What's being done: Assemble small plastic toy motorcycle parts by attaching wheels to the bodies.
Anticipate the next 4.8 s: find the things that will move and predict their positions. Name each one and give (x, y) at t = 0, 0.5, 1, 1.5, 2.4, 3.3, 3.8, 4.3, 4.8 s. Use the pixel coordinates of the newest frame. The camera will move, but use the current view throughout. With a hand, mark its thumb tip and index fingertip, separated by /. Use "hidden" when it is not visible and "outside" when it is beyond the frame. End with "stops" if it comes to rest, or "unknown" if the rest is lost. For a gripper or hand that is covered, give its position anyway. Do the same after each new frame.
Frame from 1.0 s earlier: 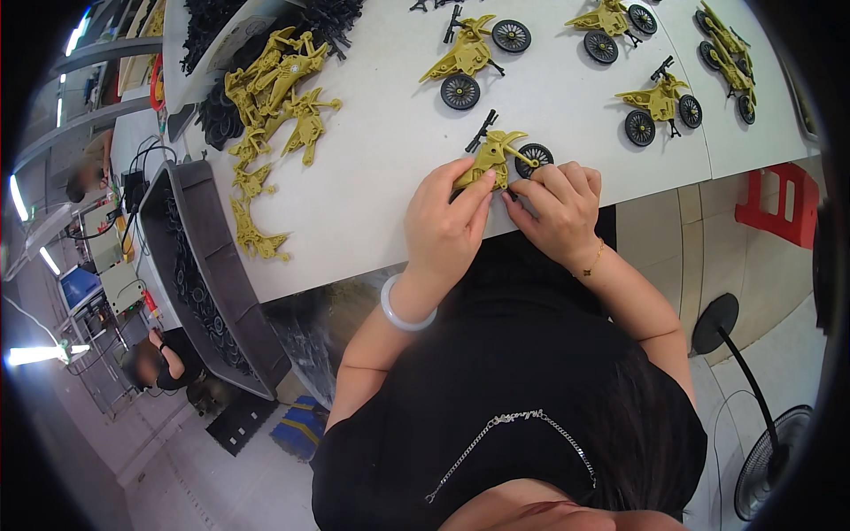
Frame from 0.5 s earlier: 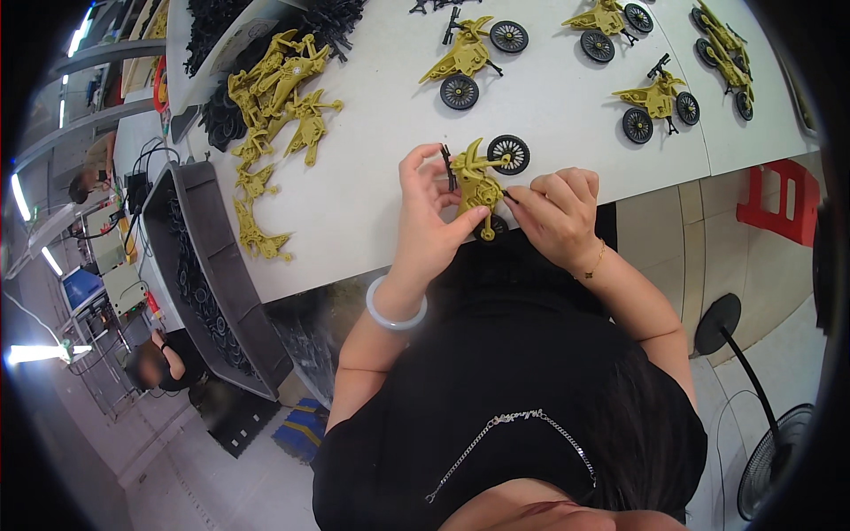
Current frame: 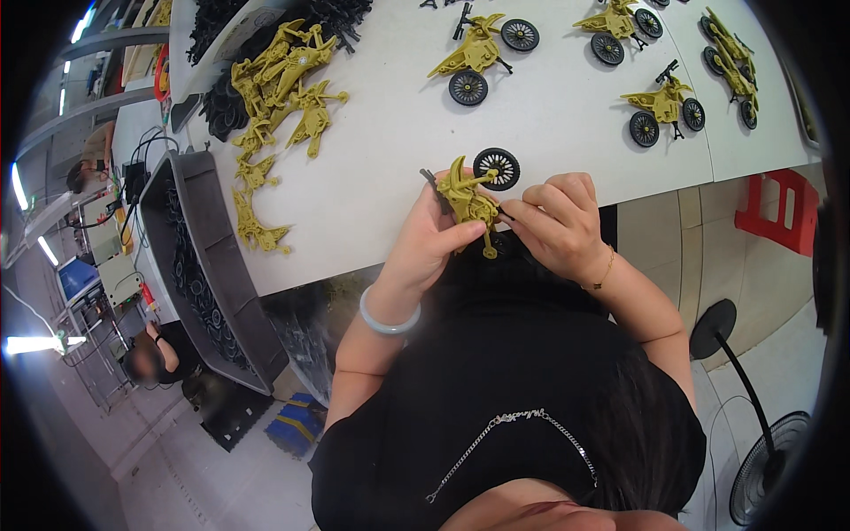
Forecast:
yellow toy motorcycle with black wheels: (469, 202) (469, 209) (469, 216) (478, 226) (587, 208) (748, 105) stops
yellow toy motorcycle with black wheels: (475, 52) (475, 52) (475, 52) (475, 52) (475, 52) (475, 52) (475, 52) (494, 129) (478, 160)
yellow plastic motorcycle body half: (267, 238) (267, 238) (267, 238) (267, 238) (267, 238) (321, 210) (357, 193) (375, 196) (460, 173)
left hand: (482, 221)/(469, 171) (480, 211)/(474, 188) (484, 221)/(475, 191) (501, 246)/(482, 204) (507, 251)/(513, 213) (295, 232)/(280, 223) (359, 220)/(350, 215) (388, 216)/(360, 190) (476, 192)/(465, 162)
right hand: (516, 220)/(512, 209) (515, 230)/(508, 218) (512, 235)/(501, 215) (517, 242)/(520, 211) (632, 183)/(622, 170) (764, 129)/(766, 128) (511, 102)/(503, 69) (529, 163)/(533, 145) (513, 188)/(524, 191)

